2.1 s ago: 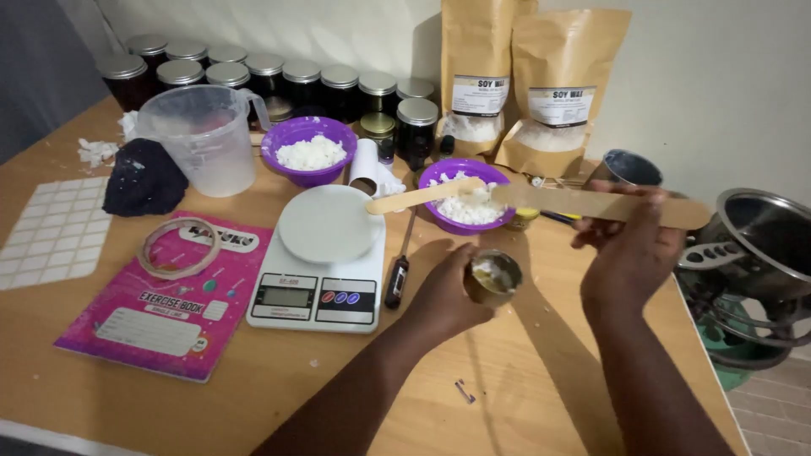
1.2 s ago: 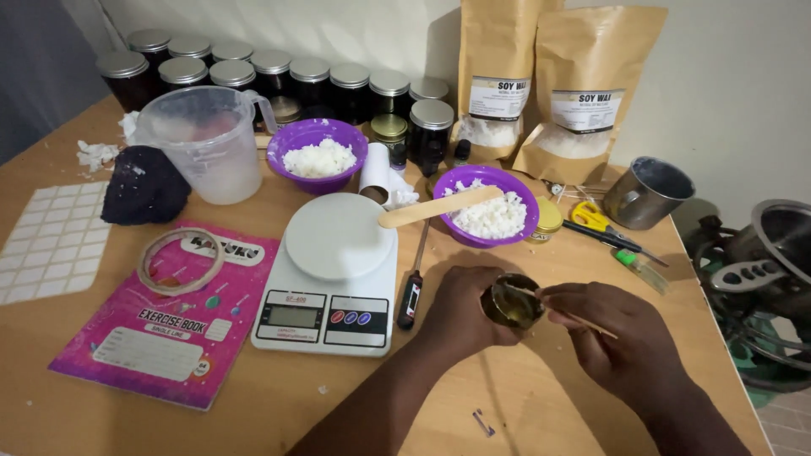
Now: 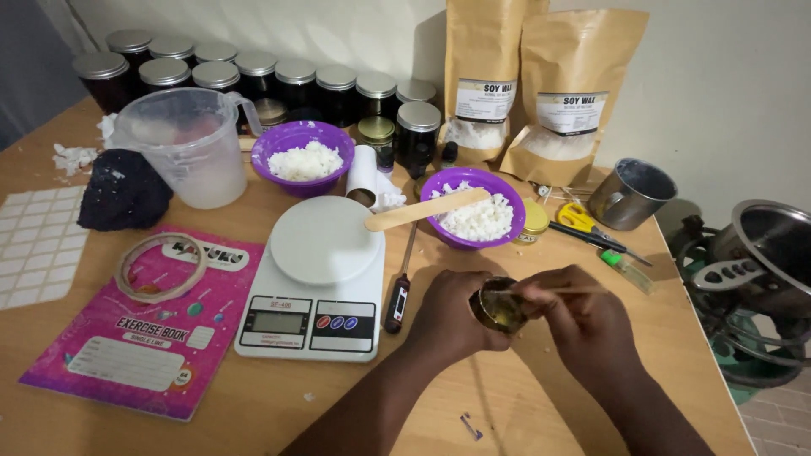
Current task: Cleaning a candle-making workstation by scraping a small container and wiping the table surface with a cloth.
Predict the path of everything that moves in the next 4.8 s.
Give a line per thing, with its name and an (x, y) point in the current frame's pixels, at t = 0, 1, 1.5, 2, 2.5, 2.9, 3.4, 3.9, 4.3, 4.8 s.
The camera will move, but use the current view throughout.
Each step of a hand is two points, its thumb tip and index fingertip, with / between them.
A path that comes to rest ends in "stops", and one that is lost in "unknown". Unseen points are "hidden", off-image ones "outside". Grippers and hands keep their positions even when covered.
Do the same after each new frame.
flat wooden stick: (547, 291) (565, 306) (576, 315) (587, 296) (556, 330) (566, 307) (558, 304) (565, 313) (578, 316) (582, 315)
left hand: (510, 341)/(505, 307) (513, 347)/(508, 284) (512, 348)/(510, 288) (507, 354)/(511, 307) (510, 351)/(510, 302) (508, 344)/(494, 259) (517, 323)/(503, 280) (514, 334)/(489, 268) (512, 338)/(493, 268) (517, 359)/(502, 280)
right hand: (533, 289)/(517, 294) (548, 286)/(535, 289) (578, 290)/(546, 318) (601, 271)/(570, 300) (559, 306)/(551, 320) (568, 288)/(546, 300) (569, 280)/(538, 304) (567, 287)/(539, 313) (581, 288)/(551, 326) (580, 300)/(560, 354)

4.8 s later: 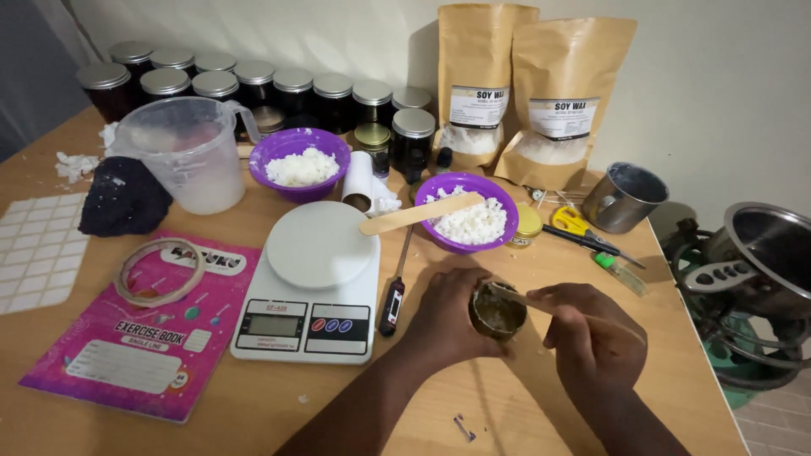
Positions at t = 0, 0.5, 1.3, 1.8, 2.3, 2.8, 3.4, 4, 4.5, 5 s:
small gold metal tin: (497, 310) (495, 311) (503, 320) (499, 297) (497, 312) (515, 338) (505, 315) (519, 341) (513, 322) (507, 316)
flat wooden stick: (566, 313) (557, 322) (579, 286) (593, 259) (554, 263) (557, 261) (579, 264) (575, 269) (583, 259) (582, 270)
left hand: (508, 359)/(494, 281) (504, 354)/(496, 291) (499, 361)/(497, 287) (518, 335)/(499, 269) (516, 352)/(516, 305) (516, 386)/(527, 340) (527, 362)/(519, 301) (524, 394)/(536, 336) (511, 367)/(508, 291) (528, 359)/(518, 294)
right hand: (564, 298)/(547, 352) (540, 322)/(527, 315) (592, 255)/(554, 279) (663, 195)/(631, 198) (615, 202)/(575, 235) (618, 192)/(576, 229) (647, 196)/(597, 229) (653, 208)/(594, 234) (661, 180)/(621, 224) (640, 199)/(591, 240)

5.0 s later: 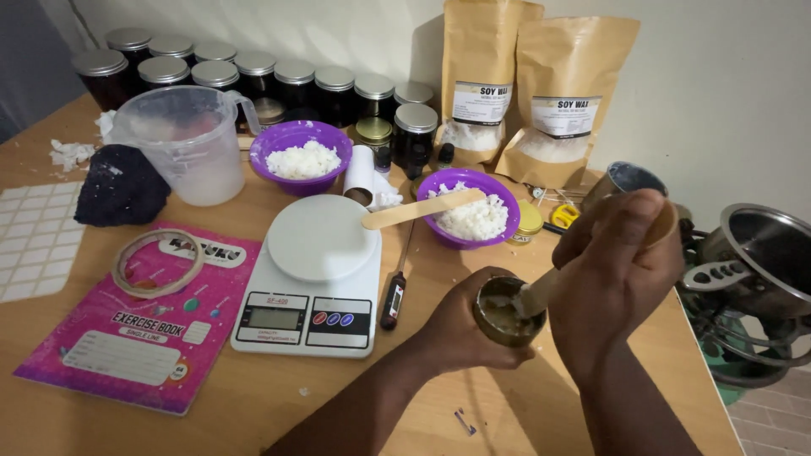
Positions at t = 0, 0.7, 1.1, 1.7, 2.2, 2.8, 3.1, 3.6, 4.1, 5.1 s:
small gold metal tin: (509, 312) (506, 329) (508, 320) (511, 317) (522, 363) (509, 321) (516, 352) (519, 309) (516, 330) (517, 313)
flat wooden stick: (590, 265) (574, 279) (574, 257) (597, 268) (561, 267) (566, 280) (556, 288) (623, 268) (607, 276) (627, 262)
left hand: (530, 354)/(520, 289) (518, 378)/(524, 321) (511, 364)/(512, 286) (524, 371)/(529, 298) (518, 414)/(538, 369) (535, 376)/(524, 300) (519, 398)/(541, 324) (500, 342)/(521, 278) (520, 379)/(534, 302) (505, 349)/(523, 282)
right hand: (651, 195)/(600, 236) (659, 253)/(608, 267) (676, 174)/(623, 231) (673, 203)/(617, 235) (609, 179)/(585, 229) (594, 239)/(558, 279) (604, 237)/(556, 281) (739, 209)/(661, 242) (695, 210)/(617, 241) (734, 199)/(658, 238)

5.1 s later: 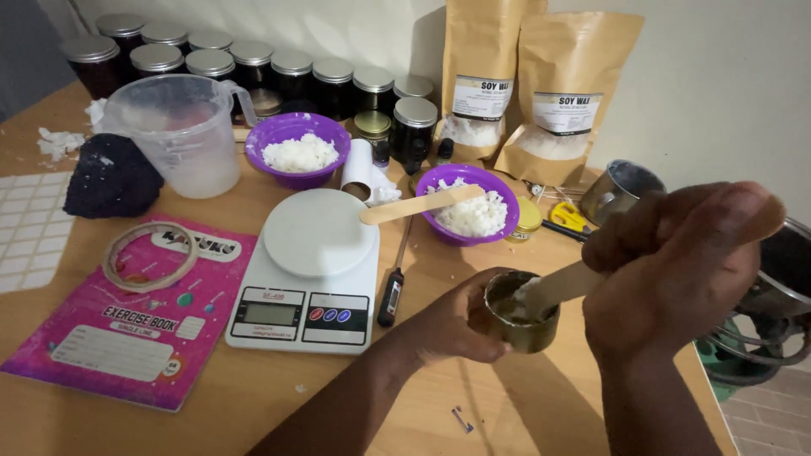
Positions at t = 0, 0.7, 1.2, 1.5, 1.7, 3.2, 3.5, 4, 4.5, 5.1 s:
small gold metal tin: (518, 312) (523, 350) (504, 334) (516, 371) (496, 314) (479, 281) (481, 283) (487, 287) (480, 283) (485, 288)
flat wooden stick: (636, 262) (585, 273) (550, 324) (578, 305) (572, 287) (570, 314) (591, 310) (597, 306) (594, 309) (585, 309)
left hand: (506, 348)/(524, 280) (526, 400)/(544, 325) (523, 381)/(534, 305) (507, 421)/(544, 369) (514, 353)/(520, 284) (496, 304)/(484, 243) (502, 304)/(490, 247) (508, 311)/(498, 254) (502, 300)/(490, 248) (501, 306)/(494, 256)
right hand: (752, 199)/(668, 238) (653, 195)/(605, 248) (590, 332)/(533, 331) (676, 275)/(583, 327) (610, 288)/(580, 316) (555, 283)/(514, 299) (588, 275)/(543, 286) (583, 287)/(542, 282) (580, 277)/(537, 285) (571, 275)/(530, 287)

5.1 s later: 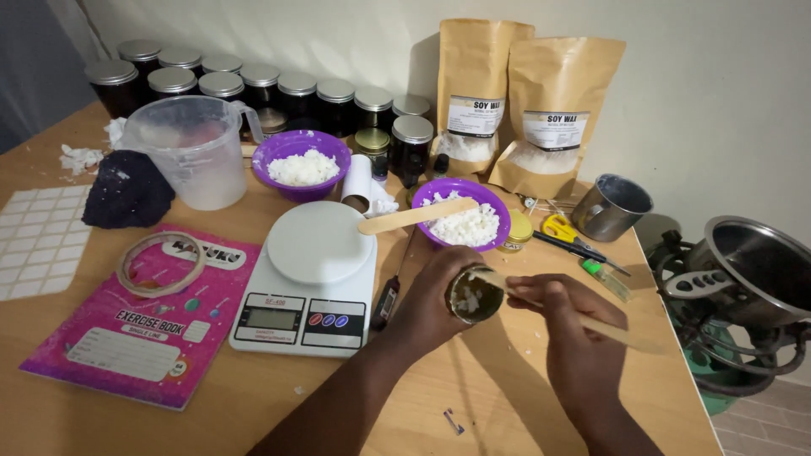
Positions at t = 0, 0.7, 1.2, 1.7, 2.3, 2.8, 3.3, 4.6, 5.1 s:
small gold metal tin: (474, 294) (473, 294) (469, 289) (476, 298) (458, 277) (436, 259) (446, 266) (482, 313) (445, 268)
flat wooden stick: (564, 312) (526, 340) (553, 311) (540, 309) (511, 302) (571, 272) (544, 299) (557, 303) (560, 279)
left hand: (489, 311)/(482, 263) (489, 309)/(487, 266) (477, 302)/(477, 256) (482, 308)/(488, 268) (470, 284)/(455, 244) (445, 263)/(423, 227) (445, 267)/(439, 231) (503, 322)/(501, 284) (461, 258)/(439, 238)
right hand: (550, 279)/(514, 291) (505, 334)/(493, 303) (524, 286)/(507, 301) (517, 281)/(510, 301) (531, 286)/(504, 291) (603, 258)/(579, 255) (533, 282)/(507, 277) (533, 290)/(513, 305) (591, 263)/(543, 263)

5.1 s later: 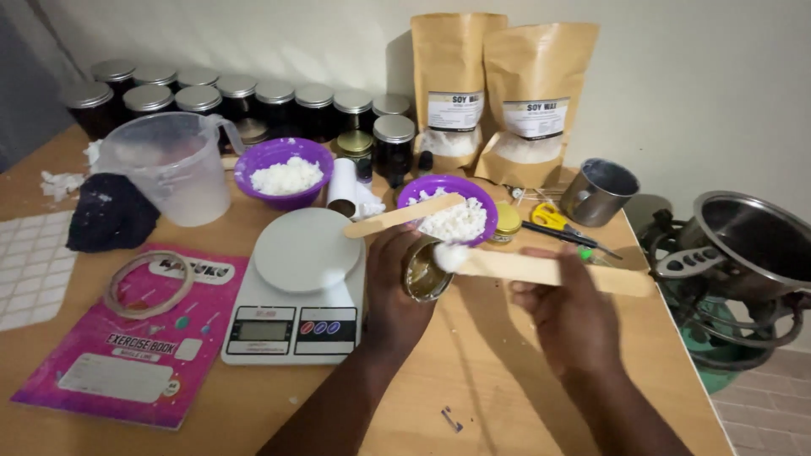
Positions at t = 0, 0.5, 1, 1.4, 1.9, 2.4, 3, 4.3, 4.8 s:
small gold metal tin: (427, 269) (427, 267) (455, 284) stops
flat wooden stick: (545, 270) (587, 254) (569, 253) (548, 242) (518, 245) (501, 247) (505, 254) (490, 238) (500, 250)
flat wooden stick: (404, 215) (404, 215) (404, 215) (404, 215) (399, 220) (426, 226) (401, 231) (408, 230) (395, 229)
left hand: (444, 257)/(419, 239) (465, 279)/(414, 236) (477, 310)/(438, 242) (376, 253)/(354, 212) (387, 243)/(381, 232) (388, 241)/(397, 241) (375, 242)/(388, 236) (381, 240)/(392, 238) (368, 238)/(379, 237)
right hand: (574, 252)/(527, 255) (635, 253)/(572, 226) (597, 253)/(583, 230) (573, 252)/(554, 225) (525, 264)/(513, 242) (504, 260)/(490, 244) (507, 262)/(491, 258) (481, 269)/(483, 247) (509, 260)/(495, 267)

